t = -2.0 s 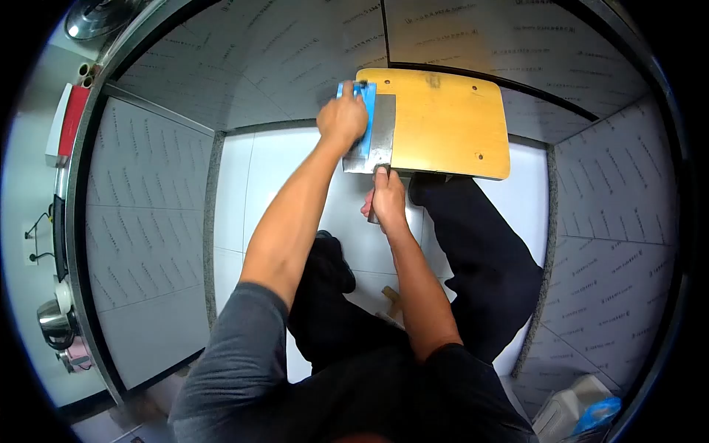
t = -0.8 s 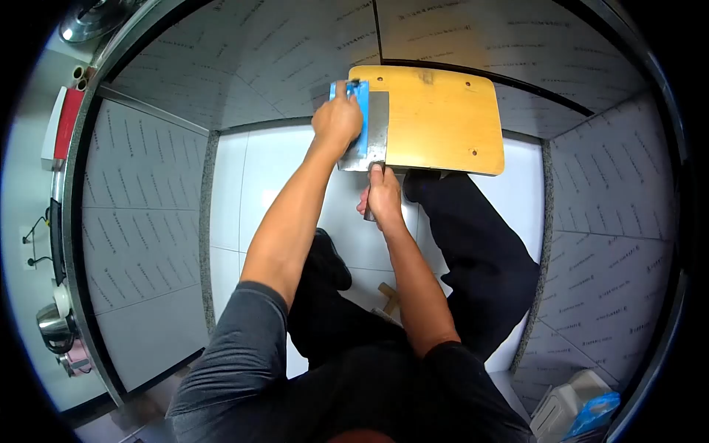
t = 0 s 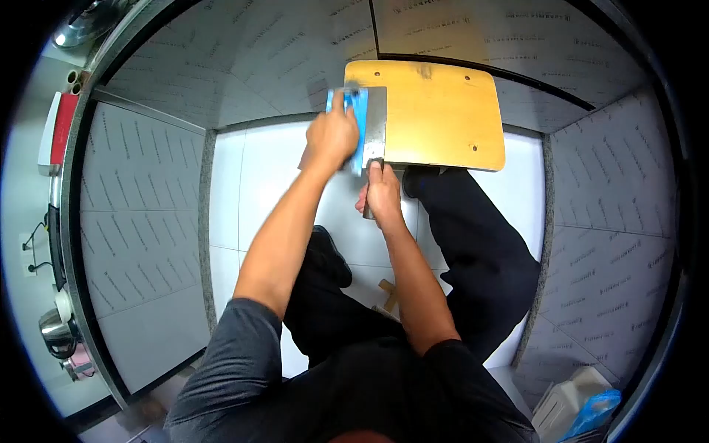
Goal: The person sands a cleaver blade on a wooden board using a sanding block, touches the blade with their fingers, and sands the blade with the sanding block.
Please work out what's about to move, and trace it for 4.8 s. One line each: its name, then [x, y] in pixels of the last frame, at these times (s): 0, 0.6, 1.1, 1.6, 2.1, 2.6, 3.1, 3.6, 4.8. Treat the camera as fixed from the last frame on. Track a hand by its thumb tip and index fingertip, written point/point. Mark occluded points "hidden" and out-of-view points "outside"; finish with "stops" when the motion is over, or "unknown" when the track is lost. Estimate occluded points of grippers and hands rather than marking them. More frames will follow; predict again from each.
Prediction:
blue sanding block: [347, 131] [348, 119] [345, 122] [345, 147] [344, 114] [347, 134] [349, 148] [348, 112] [343, 129]
left hand: [351, 108]/[339, 94] [350, 96]/[338, 84] [347, 99]/[336, 88] [348, 126]/[337, 111] [346, 99]/[335, 86] [350, 115]/[338, 98] [350, 123]/[338, 107] [350, 88]/[341, 78] [348, 109]/[335, 95]

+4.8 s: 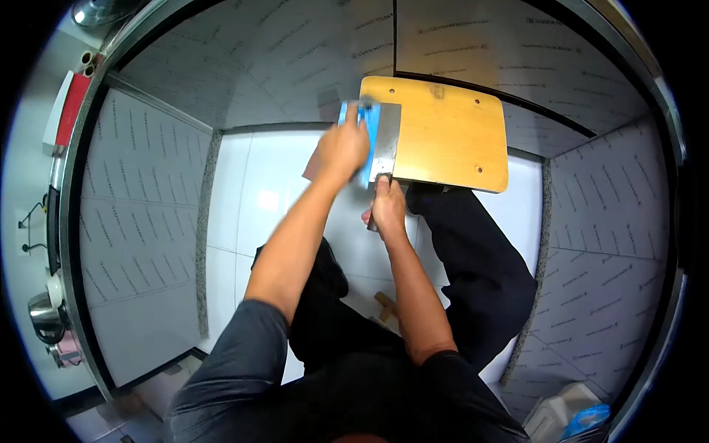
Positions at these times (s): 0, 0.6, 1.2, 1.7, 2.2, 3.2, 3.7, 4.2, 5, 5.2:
blue sanding block: [357, 142] [363, 134] [358, 156] [358, 166] [363, 163] [360, 134] [358, 127] [359, 121] [356, 141] [355, 152]
left hand: [363, 123]/[351, 108] [367, 114]/[359, 101] [364, 139]/[356, 121] [362, 147]/[355, 128] [367, 139]/[358, 121] [365, 112]/[357, 97] [363, 109]/[354, 97] [362, 99]/[353, 86] [361, 119]/[350, 106] [360, 133]/[349, 120]

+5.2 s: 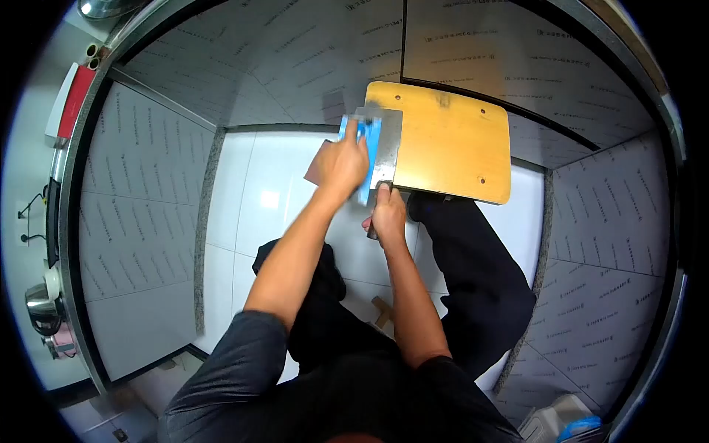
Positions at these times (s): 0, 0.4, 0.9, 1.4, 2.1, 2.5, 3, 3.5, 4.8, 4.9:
blue sanding block: [358, 158] [359, 153] [358, 174] [359, 153] [358, 152] [359, 147] [360, 164] [360, 151] [370, 138] [363, 159]
left hand: [364, 139]/[353, 125] [367, 131]/[356, 116] [362, 153]/[352, 135] [364, 127]/[354, 114] [364, 133]/[352, 116] [365, 127]/[353, 113] [366, 140]/[355, 127] [366, 130]/[356, 113] [375, 117]/[364, 101] [370, 141]/[359, 123]

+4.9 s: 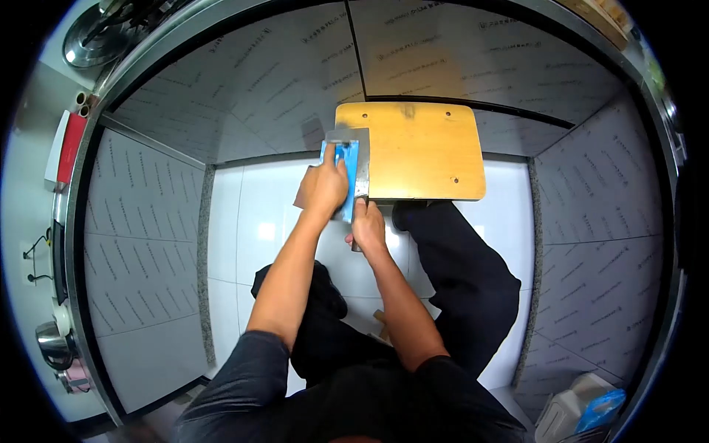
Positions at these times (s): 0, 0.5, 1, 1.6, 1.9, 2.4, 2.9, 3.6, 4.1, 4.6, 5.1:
blue sanding block: [338, 179] [337, 185] [338, 170] [335, 169] [335, 155] [334, 158] [335, 180] [339, 153] [338, 155] [334, 185] [335, 183]
left hand: [341, 162]/[330, 146] [340, 167]/[328, 150] [341, 151]/[331, 138] [339, 149]/[328, 139] [337, 135]/[327, 121] [336, 140]/[326, 127] [337, 160]/[327, 146] [342, 133]/[333, 119] [340, 143]/[329, 130] [337, 167]/[327, 153] [339, 149]/[330, 136]

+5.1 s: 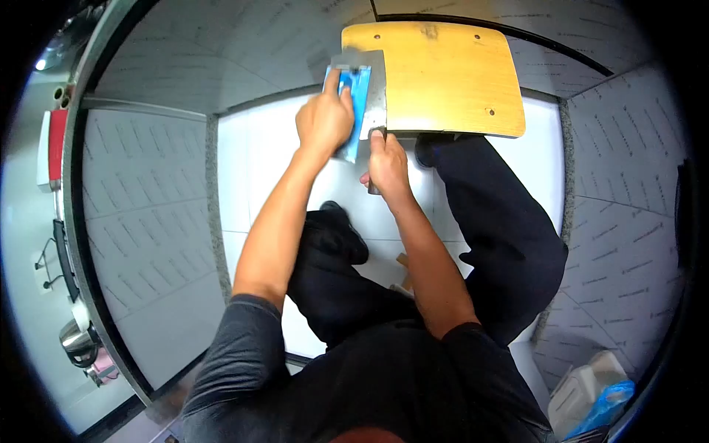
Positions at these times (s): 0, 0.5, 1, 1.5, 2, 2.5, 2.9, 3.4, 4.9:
steel cleaver: [372, 97] [370, 98] [371, 98] [372, 96] [368, 95] [366, 95] [366, 95] [366, 96] [265, 111]
blue sanding block: [346, 113] [345, 80] [347, 73] [346, 92] [341, 123] [340, 115] [340, 121] [339, 91] [222, 178]
left hand: [348, 73]/[336, 59] [346, 57]/[332, 41] [349, 50]/[336, 37] [349, 70]/[336, 58] [341, 101]/[327, 84] [337, 93]/[324, 78] [337, 97]/[321, 80] [338, 68]/[326, 56] [218, 157]/[225, 146]
right hand: [378, 131]/[373, 148] [376, 131]/[371, 148] [377, 130]/[372, 148] [377, 130]/[373, 147] [376, 131]/[371, 147] [376, 131]/[371, 146] [376, 128]/[371, 143] [375, 131]/[371, 146] [327, 158]/[330, 176]

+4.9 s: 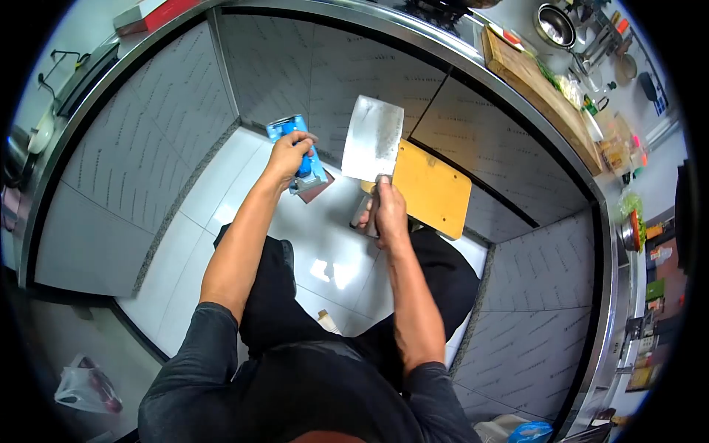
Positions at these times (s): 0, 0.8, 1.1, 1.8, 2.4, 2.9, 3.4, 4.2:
steel cleaver: [372, 142] [353, 147] [358, 149] [347, 165] [361, 164] [356, 167] [359, 167] [364, 163]
blue sanding block: [298, 154] [312, 149] [316, 153] [305, 148] [302, 156] [311, 155] stops
left hand: [311, 142]/[316, 140] [299, 133]/[322, 141] [321, 149]/[338, 152] [325, 150]/[328, 153] [311, 143]/[318, 150] [323, 151]/[326, 162] stops
right hand: [385, 179]/[372, 191] [371, 186]/[370, 191] [374, 187]/[376, 195] [364, 202]/[369, 208] [378, 199]/[377, 209] [373, 199]/[376, 211] [376, 203]/[376, 212] [379, 200]/[378, 206]

